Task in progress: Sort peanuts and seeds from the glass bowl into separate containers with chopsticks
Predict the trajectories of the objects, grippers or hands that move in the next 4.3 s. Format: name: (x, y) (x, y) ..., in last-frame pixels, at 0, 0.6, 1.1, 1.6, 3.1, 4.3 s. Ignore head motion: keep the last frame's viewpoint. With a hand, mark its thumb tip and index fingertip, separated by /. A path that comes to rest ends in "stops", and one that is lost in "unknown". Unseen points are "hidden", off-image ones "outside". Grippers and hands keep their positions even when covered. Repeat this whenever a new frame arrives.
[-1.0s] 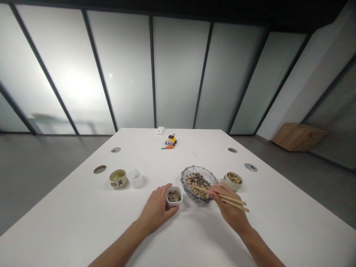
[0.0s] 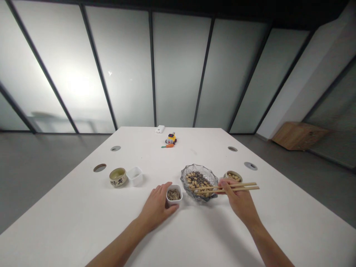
pair of wooden chopsticks: (227, 189) (225, 189) (224, 188) (224, 192) (220, 195) (225, 188)
right hand: (220, 179)/(218, 187) (221, 179)/(217, 186) (222, 180)/(218, 186) (218, 184)/(215, 192) (212, 188)/(209, 193) (223, 180)/(217, 185)

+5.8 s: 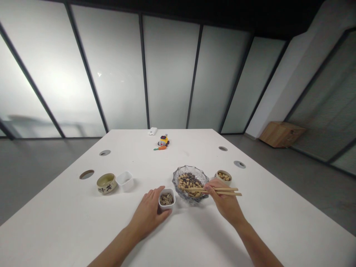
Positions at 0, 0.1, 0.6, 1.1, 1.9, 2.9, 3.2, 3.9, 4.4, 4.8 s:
pair of wooden chopsticks: (212, 191) (212, 191) (207, 195) (209, 192) (212, 189) (214, 189) (211, 190) (211, 192) (212, 190) (218, 190)
right hand: (206, 184)/(204, 192) (206, 184)/(204, 191) (206, 188)/(201, 193) (204, 185)/(202, 192) (206, 184)/(203, 187) (210, 182)/(206, 188) (206, 183)/(203, 189) (205, 186)/(203, 194) (213, 183)/(207, 189) (211, 183)/(209, 190)

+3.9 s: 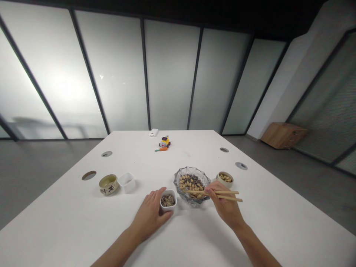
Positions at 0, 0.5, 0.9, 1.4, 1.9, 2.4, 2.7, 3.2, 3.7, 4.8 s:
pair of wooden chopsticks: (212, 194) (213, 192) (220, 192) (217, 194) (217, 194) (219, 193) (218, 194) (214, 197) (218, 194) (217, 193)
right hand: (206, 187)/(204, 195) (214, 184)/(209, 191) (213, 184)/(211, 192) (209, 187)/(208, 194) (208, 187)/(209, 197) (211, 186)/(210, 194) (208, 188)/(209, 195) (214, 189)/(208, 195) (212, 186)/(212, 197) (209, 186)/(208, 194)

